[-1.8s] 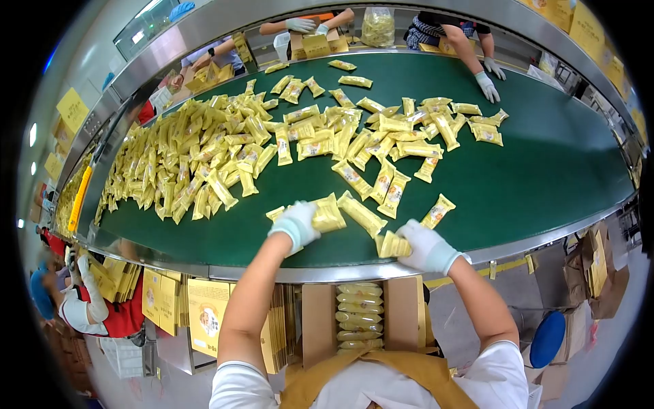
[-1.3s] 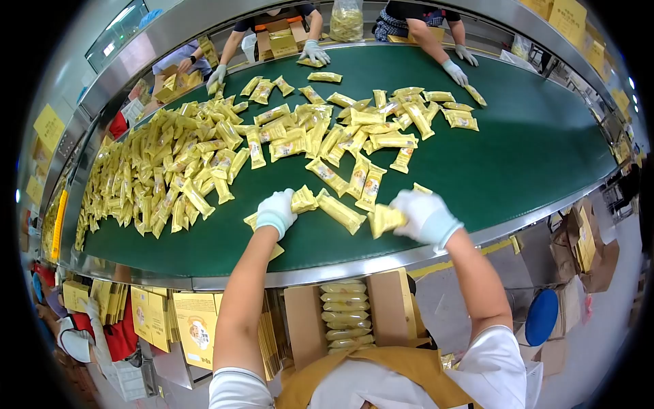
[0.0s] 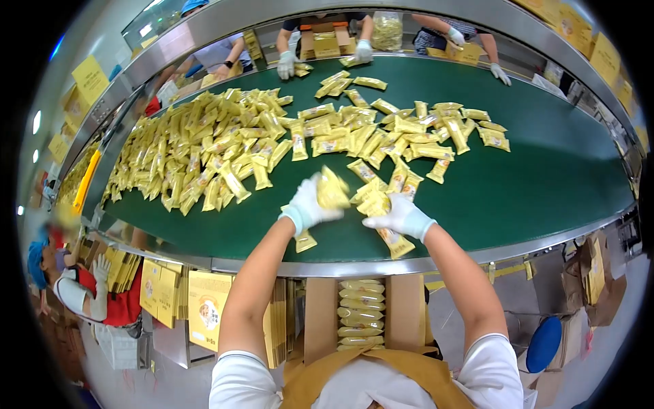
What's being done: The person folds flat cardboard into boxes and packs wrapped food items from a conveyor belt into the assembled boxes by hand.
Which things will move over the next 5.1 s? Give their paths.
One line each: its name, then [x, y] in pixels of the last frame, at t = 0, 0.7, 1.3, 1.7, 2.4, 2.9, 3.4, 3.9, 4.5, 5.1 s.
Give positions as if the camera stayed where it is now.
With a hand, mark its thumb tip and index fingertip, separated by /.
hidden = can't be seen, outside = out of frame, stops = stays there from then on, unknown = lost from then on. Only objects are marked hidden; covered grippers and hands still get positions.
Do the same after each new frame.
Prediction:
bunch of yellow snack packets: [330, 190] [339, 218] [305, 223] [350, 296] [354, 300] [337, 296] stops
bunch of yellow snack packets: [374, 201] [384, 227] [383, 248] [338, 335] [340, 342] [341, 332] stops
small bunch of yellow snack packets: hidden hidden hidden hidden hidden hidden [265, 173] [281, 210] [300, 226] [286, 224]
small bunch of yellow snack packets: hidden [393, 182] [393, 182] [393, 182] [393, 182] [393, 182] [364, 179] [372, 226] [370, 213] [330, 217]
left hand: [337, 212]/[320, 179] [354, 240]/[323, 216] [322, 246]/[297, 212] [349, 342]/[352, 272] [353, 310]/[365, 282] [273, 208]/[271, 195] [275, 179]/[262, 172] [288, 221]/[277, 207] [304, 242]/[289, 224] [285, 238]/[274, 226]
right hand: [367, 226]/[381, 207] [385, 255]/[389, 217] [386, 288]/[388, 248] [346, 348]/[330, 324] [342, 363]/[333, 330] [408, 214]/[411, 202] [350, 193]/[359, 168] [387, 226]/[389, 206] [377, 228]/[384, 216] [343, 227]/[345, 215]

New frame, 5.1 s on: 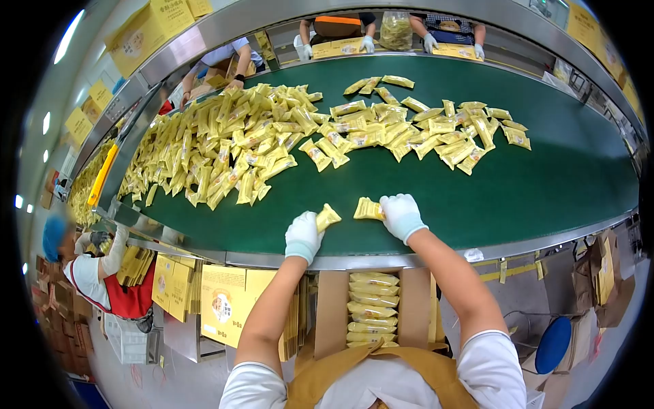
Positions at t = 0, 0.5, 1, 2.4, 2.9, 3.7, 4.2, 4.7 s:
yellow cardboard box filled with snack packets: [373, 309] [373, 309] [373, 309] [365, 305] [359, 324] [386, 74] hidden hidden
small bunch of yellow snack packets: [325, 218] [332, 236] [332, 235] [367, 324] hidden hidden hidden hidden
small bunch of yellow snack packets: [371, 210] [369, 234] [386, 225] hidden hidden hidden hidden hidden
left hand: [324, 231]/[313, 219] [332, 253]/[322, 221] [332, 252]/[322, 219] [376, 344]/[373, 303] [287, 323]/[281, 304] [350, 143]/[318, 91] outside [231, 282]/[232, 282]
right hand: [383, 220]/[386, 208] [378, 255]/[377, 216] [392, 244]/[391, 207] [379, 289]/[392, 275] [386, 297]/[383, 292] [530, 141]/[501, 107] outside [420, 251]/[415, 250]

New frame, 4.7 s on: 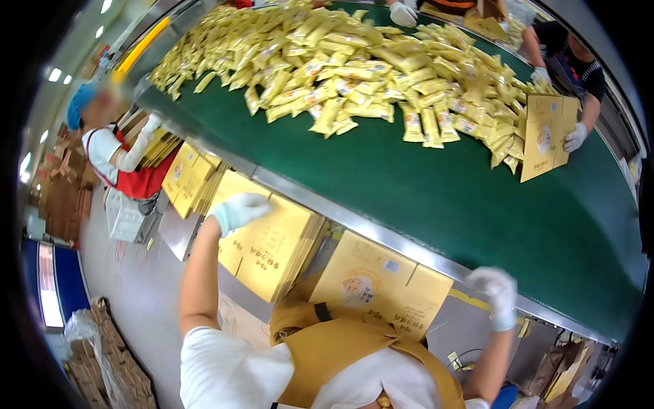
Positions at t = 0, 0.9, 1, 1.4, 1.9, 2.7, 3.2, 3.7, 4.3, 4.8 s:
stack of flat yellow cartons: [264, 235] [254, 235] [256, 234] [254, 233] [247, 239] [375, 295] [369, 293] [369, 292] [370, 290] [367, 280]
yellow folding cardboard carton: [264, 233] [248, 235] [250, 234] [248, 233] [242, 240] [375, 293] [370, 291] [369, 291] [371, 288] [386, 348]
left hand: [267, 212]/[266, 210] [216, 201]/[215, 211] [219, 201]/[217, 210] [219, 198]/[217, 209] [206, 205]/[204, 211] [333, 253]/[338, 246] [331, 246]/[334, 242] [336, 250]/[330, 243] [331, 249]/[322, 225] [275, 347]/[326, 343]
right hand: [488, 280]/[478, 271] [285, 262]/[289, 259] [286, 259]/[290, 258] [271, 262]/[281, 260] [267, 265]/[272, 256] [447, 313]/[436, 297] [440, 300]/[428, 290] [437, 290]/[429, 290] [426, 299]/[447, 291] [478, 359]/[478, 323]

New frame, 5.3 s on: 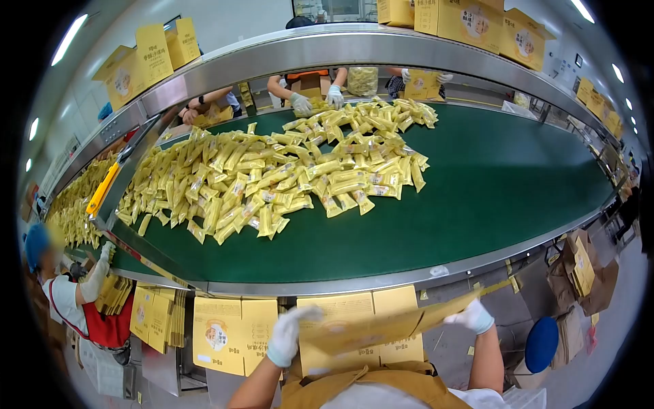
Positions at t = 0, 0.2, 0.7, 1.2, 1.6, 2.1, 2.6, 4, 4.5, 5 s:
yellow folding cardboard carton: [393, 326] [460, 209] [448, 174] [397, 155] [371, 159] [355, 209] [415, 217] [389, 330] [384, 338] [329, 345]
heap of yellow snack packets: [366, 176] [366, 176] [366, 176] [354, 165] [339, 183] [323, 219] [327, 226] [322, 232] stops
left hand: [305, 322]/[315, 312] [315, 288]/[308, 273] [343, 279]/[330, 254] [346, 278]/[333, 249] [370, 274]/[366, 253] [374, 275]/[369, 249] [372, 290]/[375, 269] [305, 394]/[345, 386] [303, 397]/[336, 386] [322, 366]/[302, 359]
right hand: [446, 317]/[445, 302] [491, 255]/[492, 244] [459, 191]/[462, 188] [400, 167]/[400, 162] [391, 187]/[392, 180] [391, 238]/[390, 229] [419, 269]/[422, 261] [454, 293]/[449, 274] [455, 304]/[465, 284] [368, 351]/[378, 345]

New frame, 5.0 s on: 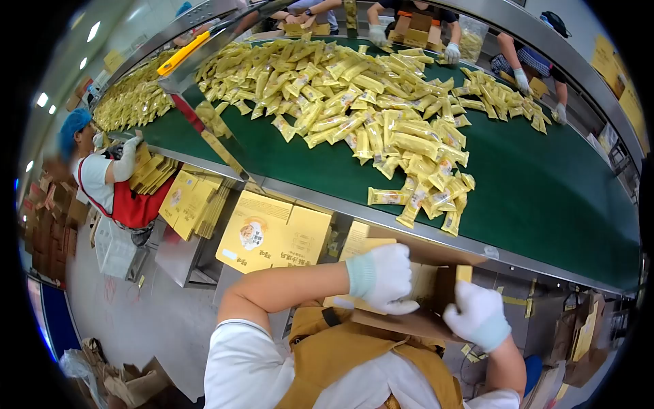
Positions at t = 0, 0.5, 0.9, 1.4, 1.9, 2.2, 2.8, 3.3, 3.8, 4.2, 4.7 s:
yellow folding cardboard carton: [419, 286] [423, 282] [420, 278] [425, 285] [402, 277] [394, 267] [378, 249] stops
heap of yellow snack packets: [424, 169] [424, 169] [424, 169] [424, 169] [424, 169] [424, 169] [430, 154] [423, 133] stops
bunch of yellow snack packets: hidden hidden hidden hidden hidden hidden hidden [388, 179] [374, 177] [385, 178] [390, 174]
bunch of yellow snack packets: hidden hidden hidden hidden hidden hidden hidden [449, 173] [455, 189] [451, 176] [420, 210]
left hand: [403, 307]/[383, 293] [420, 276]/[419, 258] [398, 314]/[433, 262] [382, 266]/[391, 266] [381, 254]/[370, 254] [350, 245]/[351, 250] [410, 216]/[429, 182] [373, 191]/[398, 173] [369, 185]/[368, 164] [379, 188]/[378, 170] [385, 189]/[385, 170]
right hand: [452, 304]/[463, 301] [438, 312]/[480, 266] [481, 279]/[471, 256] [462, 294]/[491, 261] [416, 279]/[450, 243] [438, 276]/[455, 255] [425, 201]/[448, 164] [422, 201]/[433, 173] [454, 205]/[469, 188] [450, 192]/[456, 171] [428, 223]/[429, 197]

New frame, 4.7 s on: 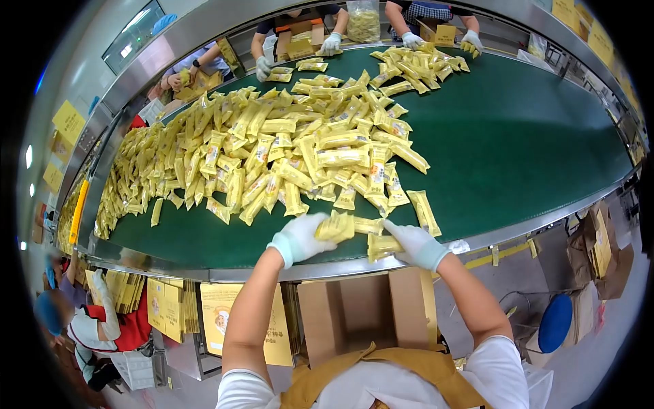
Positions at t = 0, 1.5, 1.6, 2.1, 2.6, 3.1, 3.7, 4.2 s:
bunch of yellow snack packets: [335, 227] [297, 224] [272, 207] [313, 188] [291, 218] [308, 238] [306, 236] [269, 233]
bunch of yellow snack packets: [384, 244] [390, 190] [380, 181] [374, 185] [389, 209] [397, 233] [426, 226] [337, 329]
left hand: [336, 247]/[328, 223] [305, 241]/[295, 215] [285, 212]/[285, 199] [327, 186]/[304, 184] [303, 246]/[279, 213] [312, 265]/[299, 227] [314, 260]/[288, 213] [286, 256]/[254, 215]
right hand: [398, 254]/[388, 227] [378, 184]/[384, 175] [368, 172]/[372, 167] [358, 184]/[369, 170] [389, 235]/[397, 197] [401, 260]/[410, 221] [424, 251]/[440, 202] [354, 335]/[331, 296]

